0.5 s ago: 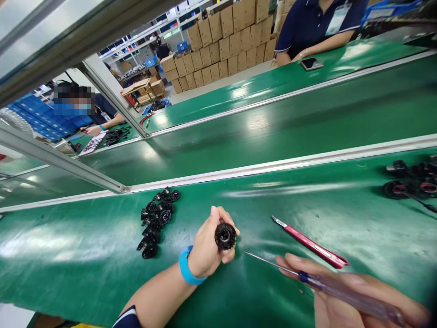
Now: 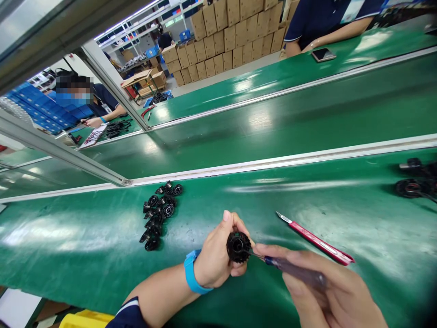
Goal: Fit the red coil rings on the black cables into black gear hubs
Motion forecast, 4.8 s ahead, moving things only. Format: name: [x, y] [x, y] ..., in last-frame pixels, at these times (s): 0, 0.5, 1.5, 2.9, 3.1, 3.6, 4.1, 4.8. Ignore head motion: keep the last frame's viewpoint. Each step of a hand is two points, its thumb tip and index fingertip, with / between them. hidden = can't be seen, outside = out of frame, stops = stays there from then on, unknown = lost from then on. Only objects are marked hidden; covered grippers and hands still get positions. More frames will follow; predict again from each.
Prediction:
black round gear hub: [238, 247] [235, 247] [230, 218] hidden hidden [203, 201] stops
screwdriver with translucent purple handle: [283, 265] [281, 251] [273, 226] [252, 243] [257, 247] [261, 256] stops
small black plastic piece: hidden hidden hidden hidden hidden [262, 239] [270, 245] [264, 238]
left hand: [227, 211]/[246, 235] [225, 210]/[244, 236] [222, 206]/[232, 212] [217, 204]/[221, 205] [218, 203]/[221, 206] [255, 238]/[245, 227] [271, 259]/[270, 243] [260, 234]/[254, 238]
right hand: [283, 273]/[281, 255] [302, 256]/[295, 244] [287, 223]/[281, 223] [249, 244]/[246, 232] [250, 247]/[248, 236] [266, 241]/[257, 229] [276, 238]/[277, 257] [269, 242]/[264, 238]

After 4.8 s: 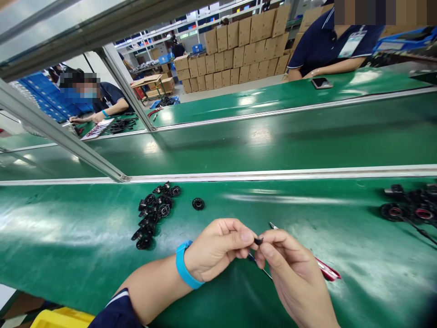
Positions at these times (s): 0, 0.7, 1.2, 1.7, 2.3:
small black plastic piece: [258, 241] [249, 230] hidden hidden hidden
left hand: [255, 236]/[249, 241] [251, 233]/[244, 238] [194, 176]/[200, 176] [261, 275]/[258, 249] [210, 213]/[203, 197]
right hand: [263, 246]/[258, 243] [289, 227]/[274, 224] unknown

